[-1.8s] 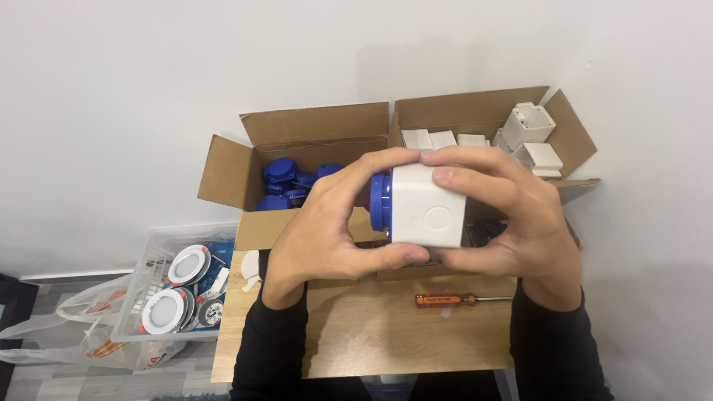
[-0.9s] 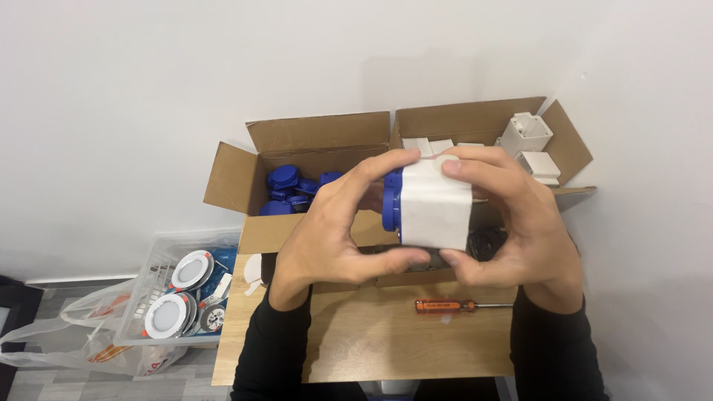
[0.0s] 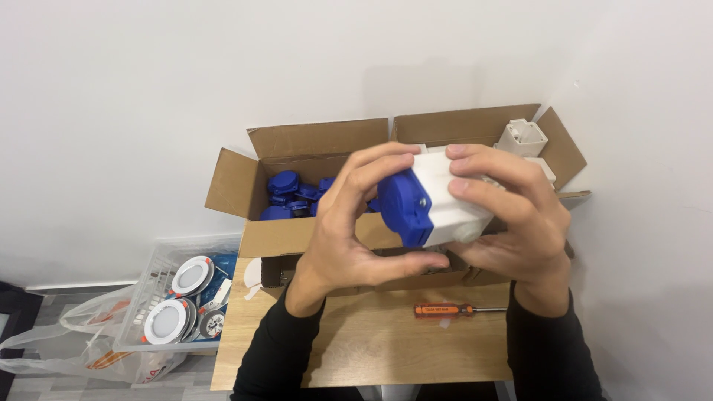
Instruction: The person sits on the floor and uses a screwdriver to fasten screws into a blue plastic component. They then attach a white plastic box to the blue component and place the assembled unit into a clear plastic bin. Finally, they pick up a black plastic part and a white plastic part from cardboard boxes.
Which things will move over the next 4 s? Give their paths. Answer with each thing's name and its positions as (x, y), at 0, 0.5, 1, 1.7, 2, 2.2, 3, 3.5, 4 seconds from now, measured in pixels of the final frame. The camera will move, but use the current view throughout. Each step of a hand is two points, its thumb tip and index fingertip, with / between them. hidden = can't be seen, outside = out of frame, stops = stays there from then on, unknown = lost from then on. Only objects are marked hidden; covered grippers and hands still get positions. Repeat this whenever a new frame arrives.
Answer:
assembled white socket box with blue lid: (432, 198) (418, 199) (420, 188) (413, 185) (418, 191) (419, 194) (422, 197) (424, 204) (436, 217)
left hand: (447, 265)/(411, 160) (423, 240)/(396, 172) (431, 234)/(402, 152) (430, 219)/(400, 174) (432, 219)/(412, 195) (435, 222)/(420, 203) (443, 232)/(406, 199) (439, 234)/(408, 199) (422, 237)/(413, 200)
right hand: (428, 230)/(459, 186) (422, 231)/(450, 173) (419, 215)/(453, 168) (441, 216)/(448, 162) (445, 225)/(454, 169) (447, 226)/(457, 179) (455, 230)/(466, 179) (461, 241)/(474, 173) (462, 243)/(460, 161)

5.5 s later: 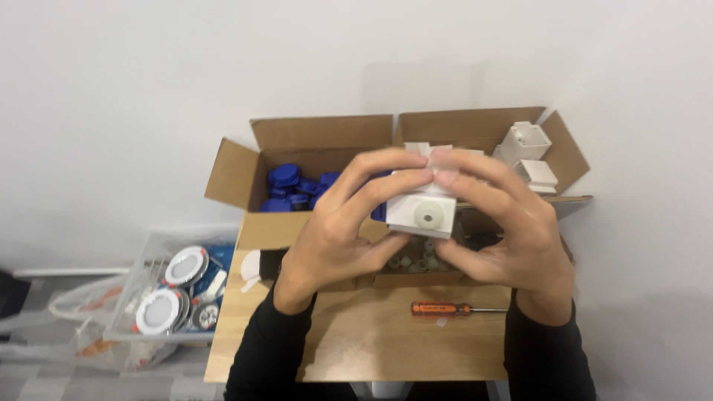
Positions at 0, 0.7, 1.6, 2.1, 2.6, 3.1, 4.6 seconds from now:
assembled white socket box with blue lid: (419, 204) (120, 210) (212, 286) (252, 272) hidden hidden hidden
left hand: (413, 218)/(428, 175) (152, 224)/(93, 197) (214, 286)/(202, 283) (245, 275)/(248, 270) (165, 176)/(167, 170) (302, 176)/(306, 168) (397, 350)/(388, 318)
right hand: (435, 220)/(447, 177) (301, 393)/(274, 371) (290, 400)/(256, 379) (290, 397)/(256, 378) (290, 395)/(262, 374) (293, 392)/(264, 375) (489, 245)/(503, 236)

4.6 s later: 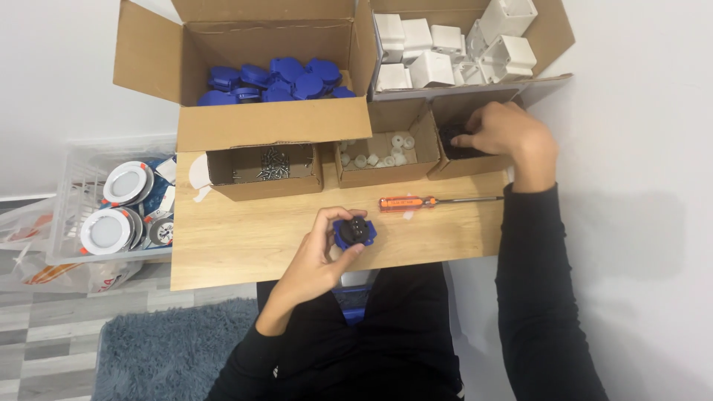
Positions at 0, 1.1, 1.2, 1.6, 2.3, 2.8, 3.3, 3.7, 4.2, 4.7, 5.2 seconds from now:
blue socket cover with black insert: (354, 232) (368, 241) (369, 243) (368, 243) (363, 237) (363, 237) (366, 236) (369, 237) stops
black square gasket: hidden hidden hidden (461, 129) (388, 230) (363, 230) (367, 232) (369, 234) (368, 236) (372, 238) (373, 240)
left hand: (361, 249)/(351, 220) (380, 264)/(363, 223) (380, 265)/(362, 226) (388, 263)/(358, 227) (359, 242)/(353, 221) (353, 244)/(358, 248) (360, 244)/(365, 243) (365, 251)/(368, 249) stops
right hand: (454, 141)/(468, 132) (459, 140)/(465, 129) (454, 144)/(460, 132) (461, 134)/(456, 128) (400, 222)/(397, 207) (382, 233)/(379, 223) (384, 244)/(381, 242) (386, 243)/(385, 243) (385, 245)/(383, 246) (383, 247)/(383, 248) (384, 251)/(382, 251)

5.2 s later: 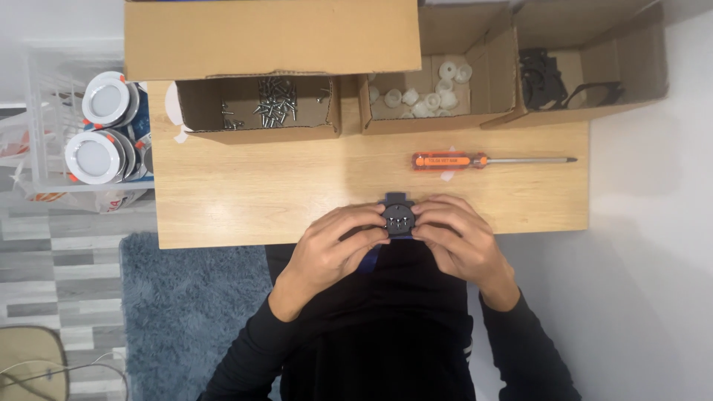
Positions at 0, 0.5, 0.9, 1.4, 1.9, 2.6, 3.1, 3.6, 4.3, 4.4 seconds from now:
blue socket cover with black insert: (399, 217) (400, 216) (396, 219) (398, 218) (396, 219) (382, 222) (367, 220) (362, 227) (347, 225) (345, 230)
black square gasket: (399, 217) (400, 217) (397, 220) (398, 218) (396, 219) (385, 221) (370, 219) (366, 226) (353, 224) (354, 230)
white plastic housing box: hidden hidden hidden hidden hidden hidden outside outside (415, 217) (402, 221)
left hand: (388, 235)/(390, 232) (383, 232)/(384, 236) (398, 241)/(398, 191) (397, 240)/(393, 189) (397, 238)/(391, 189) (392, 243)/(377, 194) (376, 235)/(367, 192) (376, 240)/(365, 198) (363, 251)/(340, 193) (365, 258)/(331, 198)
right hand: (411, 230)/(409, 231) (413, 229)/(410, 235) (410, 235)/(413, 237) (410, 233)/(412, 240) (410, 234)/(411, 241) (472, 218)/(476, 208) outside outside (405, 252)/(435, 237) (392, 249)/(421, 236)

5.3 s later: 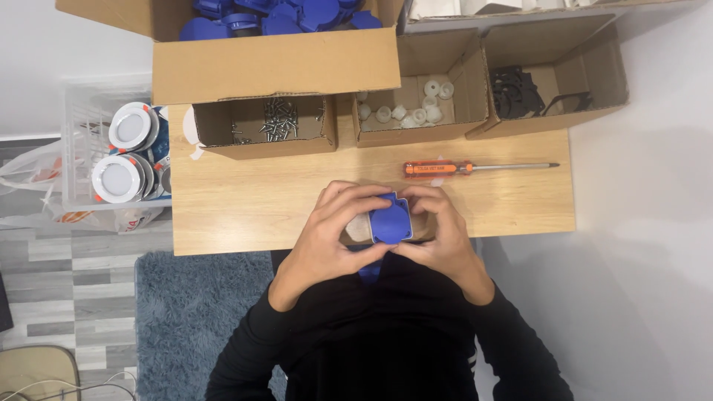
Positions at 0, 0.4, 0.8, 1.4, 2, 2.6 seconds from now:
white plastic housing box: (392, 222) (392, 221) (391, 219) (390, 223) (372, 225) (377, 219)
left hand: (395, 244)/(395, 202) (402, 245)/(397, 195) (404, 241)/(400, 194) (402, 238)/(395, 203) (385, 245)/(372, 191) (382, 234)/(380, 188)
right hand: (379, 240)/(412, 213) (379, 238)/(411, 212) (383, 234)/(412, 210) (423, 140)/(416, 118) (377, 99)/(400, 113) (437, 133)/(442, 97)

